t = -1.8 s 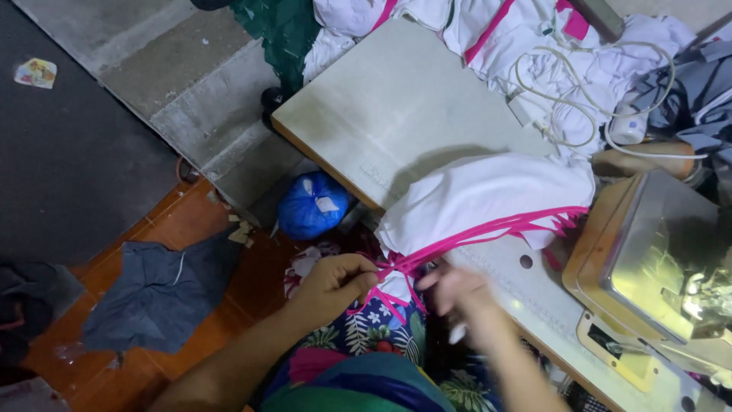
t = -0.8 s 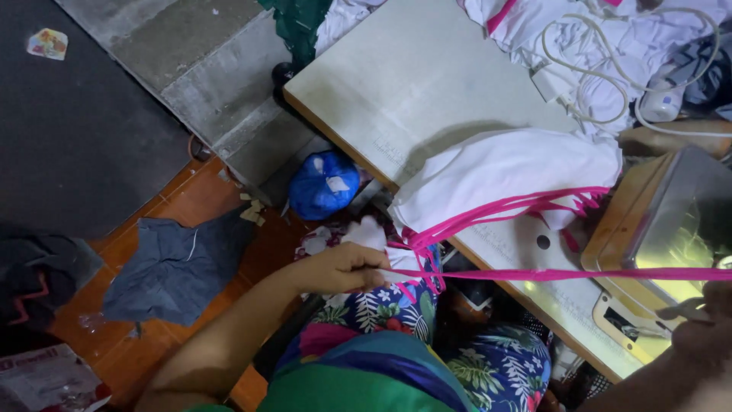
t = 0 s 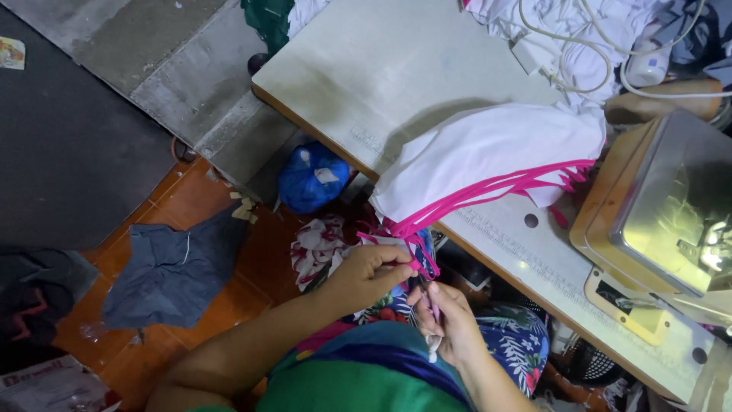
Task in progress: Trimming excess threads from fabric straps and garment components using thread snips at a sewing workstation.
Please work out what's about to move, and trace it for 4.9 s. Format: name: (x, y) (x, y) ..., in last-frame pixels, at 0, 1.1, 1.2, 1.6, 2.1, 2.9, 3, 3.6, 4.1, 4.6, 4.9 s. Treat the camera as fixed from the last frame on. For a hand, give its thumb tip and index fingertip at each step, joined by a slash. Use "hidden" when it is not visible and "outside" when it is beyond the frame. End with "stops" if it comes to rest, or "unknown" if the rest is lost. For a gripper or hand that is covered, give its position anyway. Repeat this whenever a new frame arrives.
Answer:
thread snips: (432, 302) hidden hidden hidden hidden hidden (446, 265) (411, 262) (429, 258) (671, 229) (701, 315)
white fabric piece with pink trim: hidden (564, 256) (552, 254) (568, 273) (573, 276) (485, 154) stops
white fabric piece with pink trim: hidden hidden hidden hidden hidden hidden hidden hidden (383, 257) (486, 229) (474, 263)
left hand: (412, 268)/(411, 280) (269, 254)/(272, 236) (257, 254)/(265, 233) (380, 272)/(385, 269) (374, 269)/(381, 265) (377, 238)/(372, 236) (378, 237)/(373, 236) (371, 242)/(377, 244) (395, 258)/(391, 252) (366, 261)/(376, 251) (341, 229)/(356, 220)
right hand: (432, 286)/(411, 299) (722, 265)/(706, 259) (715, 261)/(697, 251) (719, 257)/(670, 280) outside (563, 203)/(574, 191) (467, 246)/(461, 251) (403, 238)/(389, 261) (406, 254)/(408, 251) (640, 225)/(634, 249) (653, 294)/(636, 299)

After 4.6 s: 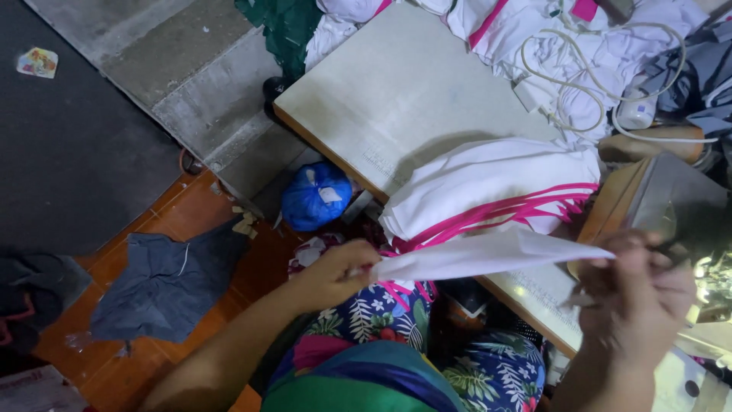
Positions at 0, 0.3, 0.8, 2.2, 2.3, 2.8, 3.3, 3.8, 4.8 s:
thread snips: (663, 259) (692, 339) (511, 366) (472, 320) (471, 323) (485, 322) (496, 315) (500, 349) (681, 274)
white fabric piece with pink trim: (492, 252) (479, 284) (428, 324) (450, 330) (456, 333) (447, 331) (448, 336) (495, 350) (517, 274)
left hand: (374, 278)/(383, 269) (349, 246)/(364, 238) (387, 292)/(399, 292) (423, 336)/(432, 317) (433, 346)/(436, 322) (414, 332)/(415, 337) (405, 355)/(409, 355) (455, 329)/(484, 334) (280, 234)/(296, 236)
right hand: (635, 254)/(630, 276) (648, 318)/(633, 323) (489, 370)/(487, 358) (452, 328)/(450, 323) (453, 329)/(451, 326) (469, 321)/(470, 320) (478, 315)/(480, 324) (471, 365)/(471, 318) (637, 275)/(644, 269)

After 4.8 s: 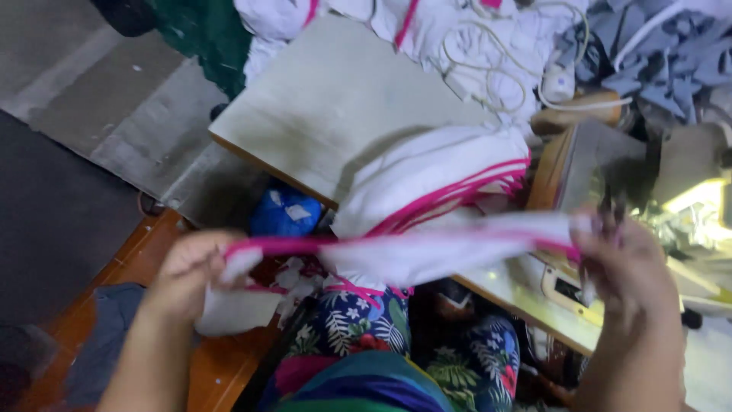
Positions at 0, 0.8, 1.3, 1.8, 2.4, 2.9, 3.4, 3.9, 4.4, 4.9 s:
thread snips: (610, 223) (382, 270) (393, 264) (623, 74) (416, 270) (382, 263) (379, 266) (377, 269) (374, 272) (374, 275)
white fabric piece with pink trim: (440, 252) (404, 158) (391, 156) (391, 156) hidden hidden hidden hidden hidden hidden
white fabric piece with pink trim: hidden hidden (348, 278) (435, 199) (422, 166) (419, 165) hidden hidden hidden hidden
white fabric piece with pink trim: hidden hidden hidden hidden hidden (339, 282) (456, 159) (417, 164) (417, 167) (412, 161)
left hand: (223, 257)/(243, 256) (340, 266)/(352, 266) (351, 274)/(361, 279) (235, 263)/(248, 282) (338, 268)/(343, 279) (343, 270)/(346, 277) (254, 248)/(263, 248) (339, 261)/(345, 274) (342, 267)/(347, 280) (272, 292)/(283, 312)
right hand: (574, 232)/(579, 226) (375, 260)/(364, 276) (368, 265)/(364, 266) (591, 79)/(597, 93) (419, 249)/(411, 261) (356, 275)/(356, 269) (638, 32)/(626, 60) (477, 205)/(475, 227) (369, 261)/(369, 284) (665, 139)/(671, 138)

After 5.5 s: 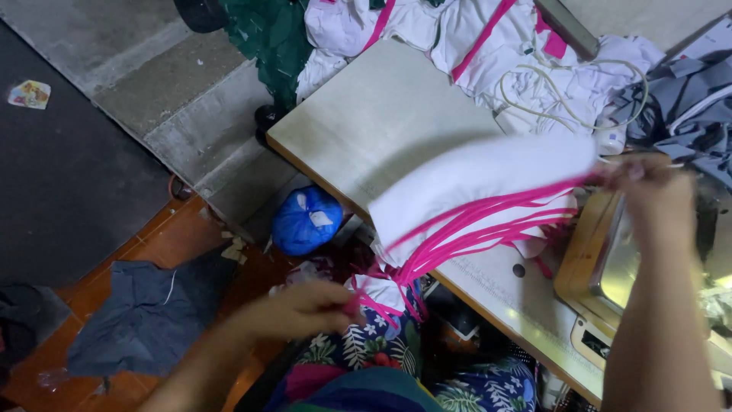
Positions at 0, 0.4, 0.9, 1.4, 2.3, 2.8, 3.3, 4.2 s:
thread snips: (408, 305) (407, 307) (415, 305) (661, 315) (424, 323) (467, 323) (688, 193) (416, 292)
white fabric piece with pink trim: hidden hidden hidden (383, 293) (394, 306) (400, 312) (520, 246) (483, 203)
left hand: (348, 316)/(359, 319) (365, 274)/(376, 292) (377, 287)/(373, 313) (383, 316)/(384, 327) (413, 300)/(411, 313) (407, 316)/(410, 312) (262, 265)/(287, 254) (370, 282)/(373, 297)
right hand: (618, 157)/(623, 174) (400, 291)/(389, 305) (399, 299)/(396, 310) (662, 285)/(662, 296) (427, 310)/(409, 329) (463, 300)/(461, 308) (721, 151)/(693, 182) (412, 277)/(399, 294)

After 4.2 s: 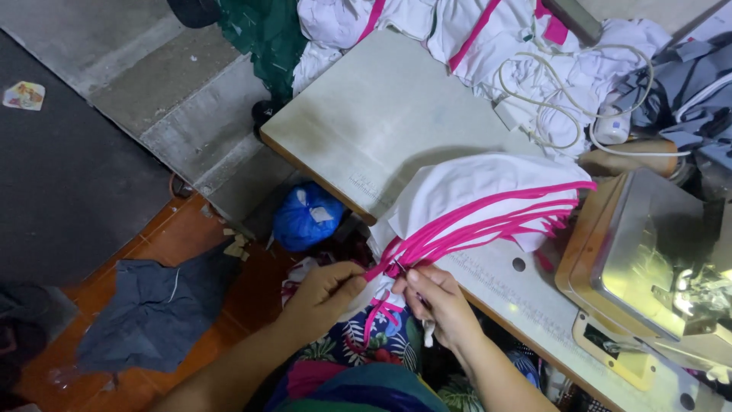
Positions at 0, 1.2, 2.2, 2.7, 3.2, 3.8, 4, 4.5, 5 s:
thread snips: (413, 288) (721, 85) (422, 291) hidden hidden (519, 270) (511, 268) (642, 123) hidden
white fabric piece with pink trim: (366, 298) (488, 186) (460, 194) (460, 194) hidden hidden hidden hidden hidden
white fabric piece with pink trim: hidden hidden hidden (524, 203) (477, 200) (474, 192) (474, 192) hidden hidden
white fabric piece with pink trim: hidden hidden hidden (278, 311) (336, 301) (436, 287) (417, 287) (478, 181) (473, 201)
white fabric piece with pink trim: hidden hidden hidden hidden hidden hidden hidden (287, 265) (355, 273)
left hand: (365, 279)/(370, 294) (298, 245)/(313, 262) (382, 288)/(380, 302) (262, 284)/(276, 270) (341, 289)/(354, 282) (350, 299)/(351, 298) (307, 295)/(313, 290) (282, 248)/(286, 236) (374, 282)/(376, 281)
right hand: (408, 274)/(396, 291) (684, 70)/(689, 80) (402, 286)/(403, 299) (708, 103)/(697, 138) (601, 163)/(608, 174) (516, 279)/(505, 252) (508, 273)/(512, 261) (624, 134)/(622, 123) (508, 248)/(502, 259)

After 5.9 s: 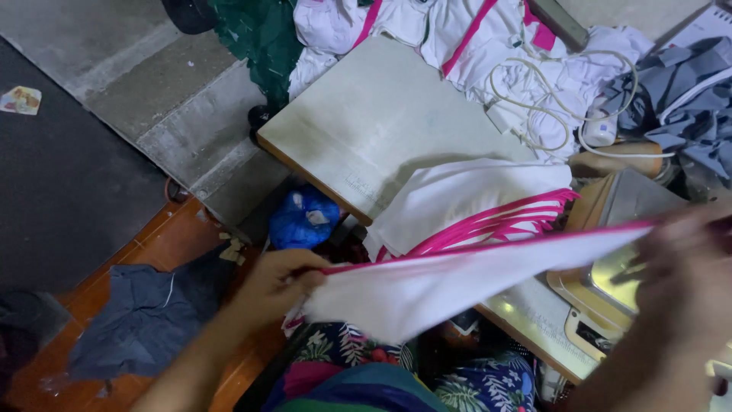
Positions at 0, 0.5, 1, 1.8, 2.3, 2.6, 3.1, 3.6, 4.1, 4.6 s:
thread snips: hidden hidden (400, 298) hidden hidden (408, 286) (409, 305) (410, 322) (411, 338) (435, 317)
white fabric piece with pink trim: (446, 284) (486, 179) (466, 199) hidden hidden hidden hidden hidden hidden hidden
white fabric piece with pink trim: hidden hidden hidden (518, 189) (467, 197) stops
pink binding strap: hidden hidden hidden (289, 219) (359, 275) (378, 266) (405, 279) (464, 292) (399, 299) (405, 307)
left hand: (324, 277)/(333, 274) (371, 270)/(369, 283) (374, 280)/(374, 291) (280, 239)/(286, 235) (371, 287)/(375, 287) (377, 273)/(381, 284) (396, 292)/(396, 304) (384, 312)/(377, 325) (397, 302)/(393, 314) (399, 312)/(390, 325)
right hand: (644, 219)/(677, 206) (625, 149)/(620, 142) (390, 277)/(381, 299) (707, 105)/(692, 110) (559, 213)/(558, 208) (402, 271)/(389, 286) (454, 276)/(442, 270) (548, 276)/(548, 275) (413, 317)/(392, 337) (419, 315)/(417, 307)

